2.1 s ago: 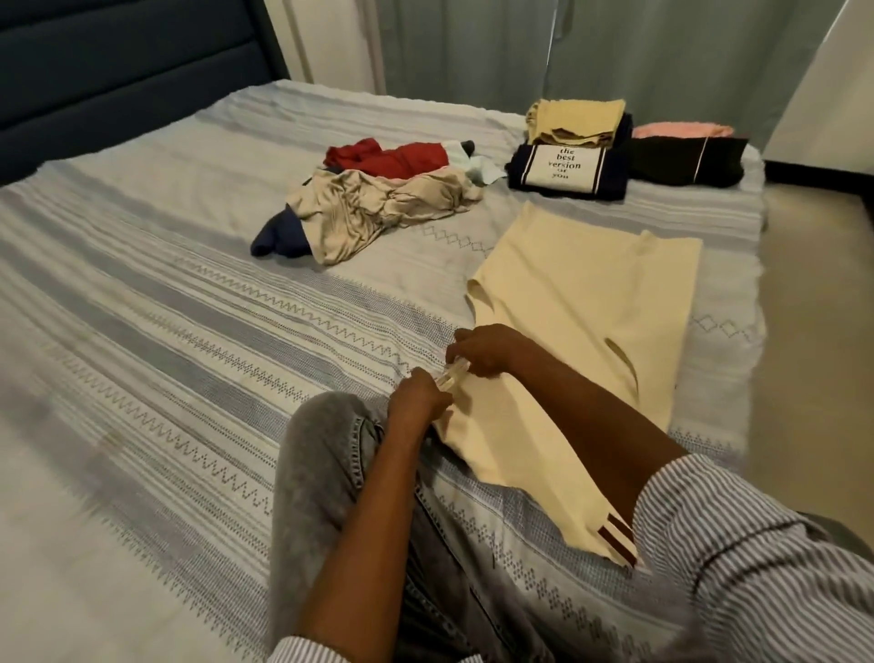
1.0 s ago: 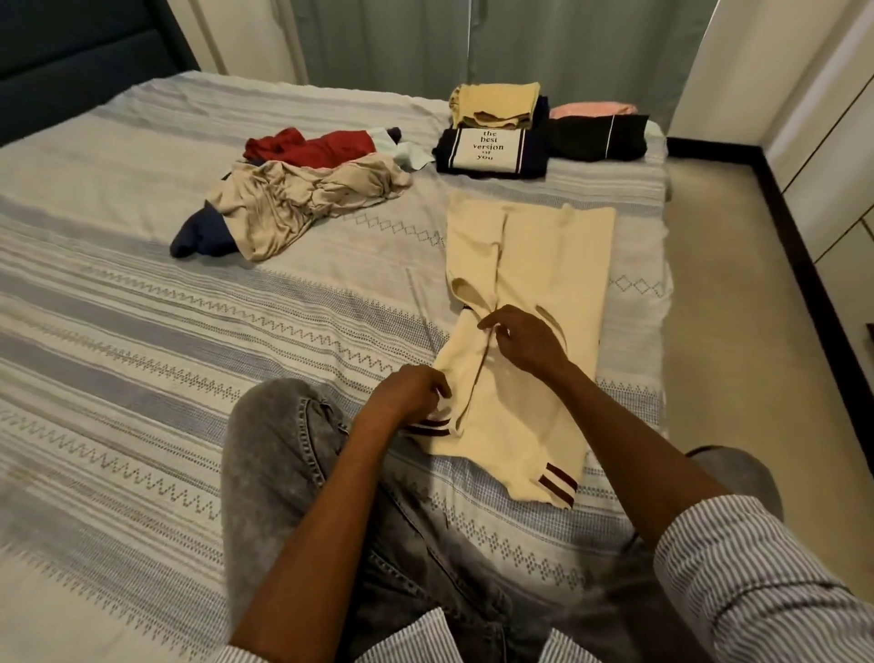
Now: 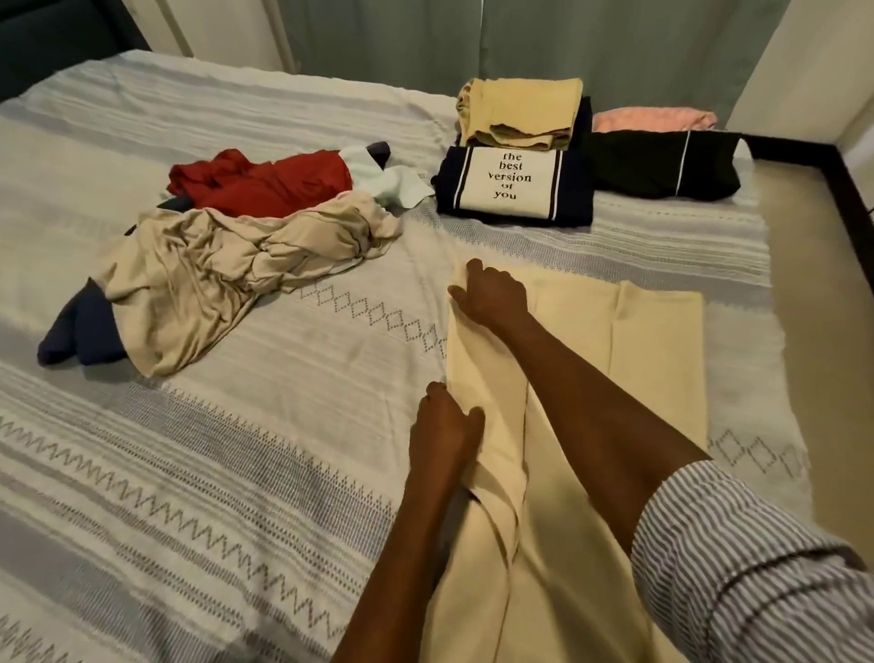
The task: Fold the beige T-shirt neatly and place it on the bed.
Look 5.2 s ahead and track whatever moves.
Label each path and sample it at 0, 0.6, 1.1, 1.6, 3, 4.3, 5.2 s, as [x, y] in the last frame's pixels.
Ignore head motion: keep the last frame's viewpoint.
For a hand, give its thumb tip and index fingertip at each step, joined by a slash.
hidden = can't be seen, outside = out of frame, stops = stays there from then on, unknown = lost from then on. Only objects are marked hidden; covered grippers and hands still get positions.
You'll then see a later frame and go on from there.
cream T-shirt with maroon stripes and RESILIENT print: [567, 472] [550, 409] [566, 443] [554, 464] [540, 443] [534, 539] [537, 591]
left hand: [477, 403]/[445, 388] [475, 342]/[470, 320] [536, 418]/[507, 380] [471, 442]/[462, 403] [446, 402]/[430, 397] [380, 617]/[349, 574] outside
right hand: [452, 289]/[476, 273] [491, 217]/[482, 210] [530, 292]/[525, 277] [527, 285]/[508, 273] [502, 247]/[514, 237] [419, 636]/[418, 583] outside

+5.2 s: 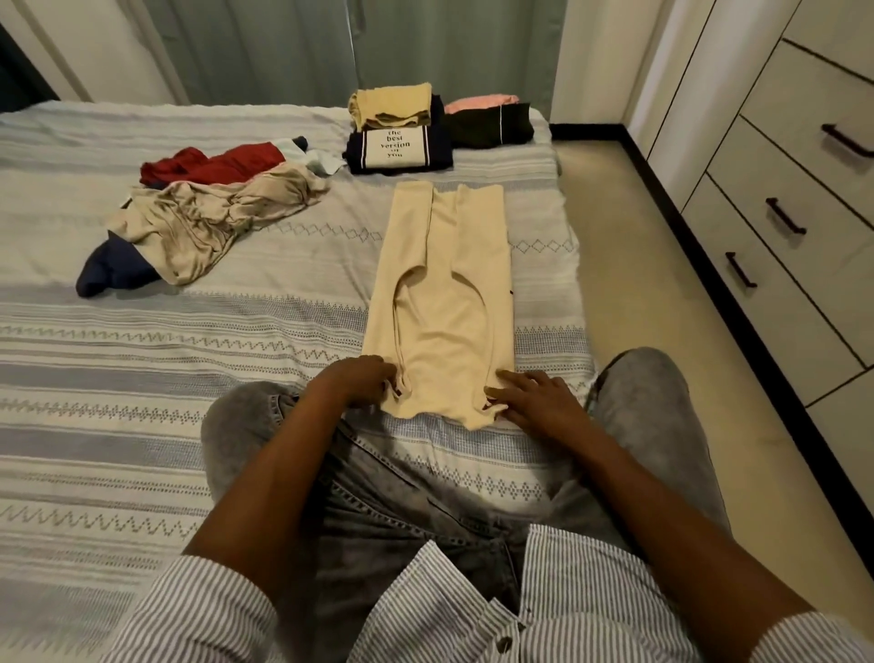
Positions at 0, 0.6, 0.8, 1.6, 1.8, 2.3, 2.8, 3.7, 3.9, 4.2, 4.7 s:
cream T-shirt with maroon stripes and RESILIENT print: [444, 301] [477, 297] [479, 286] [459, 271] [456, 276] [457, 244] [461, 249] [495, 211] [483, 249] [467, 247] [467, 285]
left hand: [377, 392]/[390, 380] [426, 351]/[427, 355] [421, 295]/[427, 292] [399, 191]/[406, 201] [405, 197]/[397, 206] [447, 264]/[440, 255] [418, 304]/[413, 273] [383, 114]/[392, 139] [377, 121]/[388, 149] [386, 176]/[399, 202] [414, 306]/[426, 301]
right hand: [495, 412]/[487, 389] [568, 352]/[558, 348] [564, 294]/[553, 285] [499, 200]/[493, 200] [496, 201]/[499, 203] [469, 263]/[474, 253] [517, 296]/[514, 272] [588, 89]/[579, 105] [565, 111]/[562, 114] [529, 187]/[526, 191] [526, 278]/[515, 275]

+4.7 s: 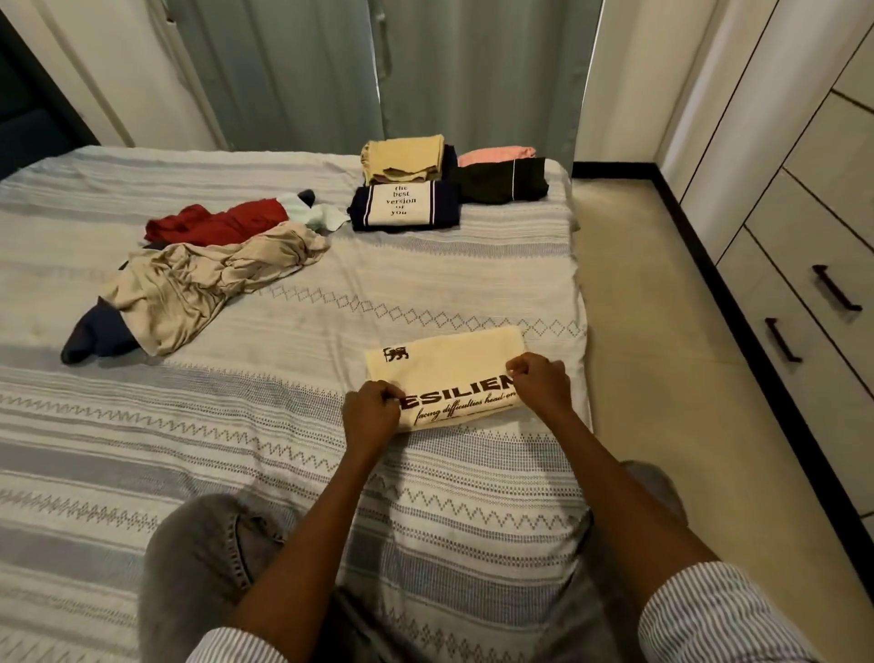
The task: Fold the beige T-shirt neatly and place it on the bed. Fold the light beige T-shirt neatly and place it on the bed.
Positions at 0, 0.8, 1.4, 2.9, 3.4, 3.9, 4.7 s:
cream T-shirt with maroon stripes and RESILIENT print: [451, 379] [452, 350] [447, 300] [392, 205] stops
plain light beige T-shirt: [198, 280] [198, 280] [198, 280] [201, 286] [228, 276] [372, 261] [451, 401]
left hand: [388, 405]/[402, 399] [413, 383]/[398, 353] [393, 333]/[390, 326] [319, 236]/[312, 221] [280, 218]/[272, 220] [334, 202]/[345, 195] [412, 345]/[437, 351]
right hand: [516, 376]/[505, 370] [490, 369]/[478, 334] [477, 324]/[475, 318] [353, 238]/[347, 239] [334, 285]/[332, 281] [393, 267]/[386, 258] [476, 344]/[467, 369]

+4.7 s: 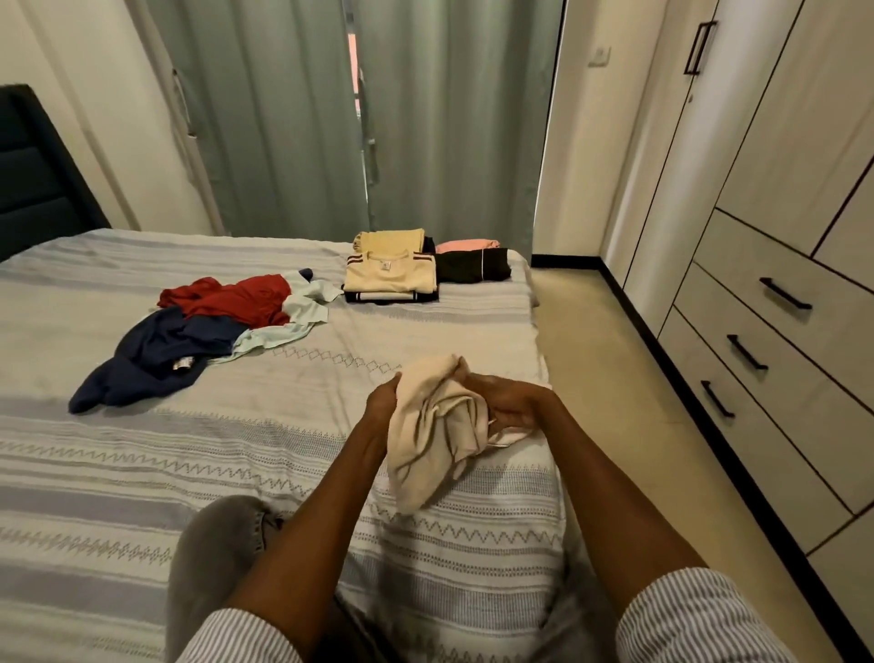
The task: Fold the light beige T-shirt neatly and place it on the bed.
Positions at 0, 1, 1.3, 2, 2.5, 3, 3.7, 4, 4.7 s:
plain light beige T-shirt: [437, 424] [405, 488] [412, 485] [417, 451] [424, 356] [481, 173] [477, 218] [468, 235] [449, 166]
left hand: [406, 379]/[426, 385] [439, 463]/[429, 433] [420, 436]/[413, 428] [399, 358]/[403, 351] [354, 195]/[363, 208] outside [329, 60]/[313, 98] [371, 105]/[364, 114] [360, 159]/[345, 152]
right hand: [457, 375]/[450, 398] [488, 454]/[479, 431] [479, 464]/[481, 451] [445, 345]/[461, 339] [548, 196]/[534, 182] outside [605, 109]/[610, 122] [559, 99]/[548, 103] [540, 155]/[531, 157]

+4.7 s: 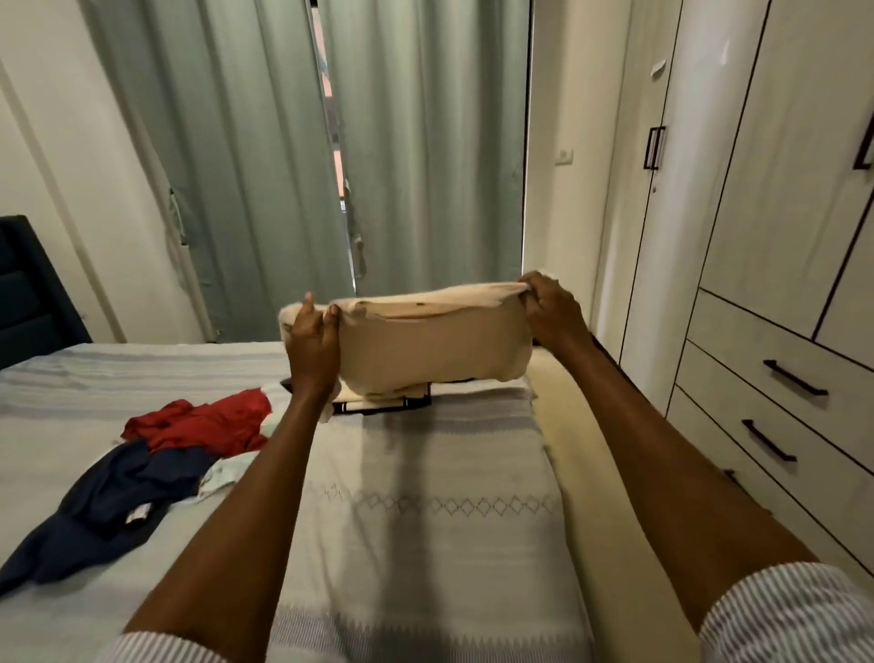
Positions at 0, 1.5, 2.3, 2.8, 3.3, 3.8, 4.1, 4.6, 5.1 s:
plain light beige T-shirt: [426, 339] [426, 622] [449, 601] [436, 627] [446, 662] outside [443, 631] [417, 612] [420, 619]
left hand: [330, 311]/[315, 301] outside [604, 624]/[601, 601] outside outside outside [251, 650]/[200, 648] outside [219, 641]/[206, 652]
right hand: [528, 292]/[518, 292] outside outside outside outside outside [311, 648]/[312, 615] [257, 586]/[248, 588] [280, 581]/[265, 580]

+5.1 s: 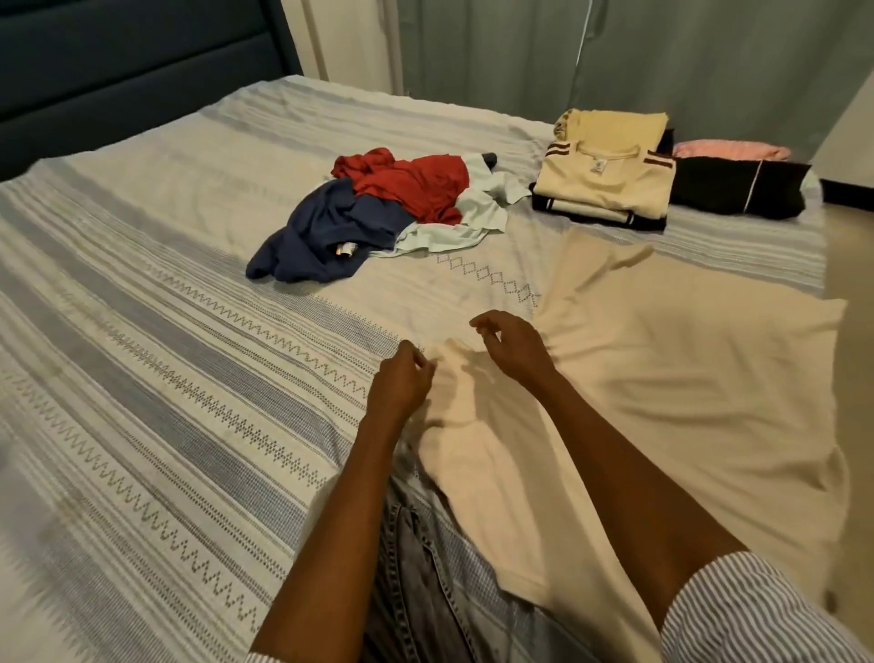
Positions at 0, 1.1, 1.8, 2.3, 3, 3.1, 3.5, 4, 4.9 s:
plain light beige T-shirt: [635, 431] [621, 363] [601, 343] [606, 370] [614, 390] [616, 388] [611, 393] [619, 391] [641, 376]
left hand: [434, 360]/[421, 363] [562, 274]/[552, 279] [539, 234]/[531, 250] [516, 275]/[509, 303] [483, 330]/[463, 341] [480, 331]/[463, 335] [547, 333]/[546, 328] [745, 333]/[743, 324] [817, 353]/[801, 351]
right hand: [489, 334]/[474, 327] [592, 231]/[604, 235] [584, 208]/[576, 192] [541, 273]/[528, 269] [517, 299]/[499, 293] [523, 299]/[505, 284] [626, 302]/[621, 293] [814, 310]/[819, 303] [828, 290]/[835, 291]

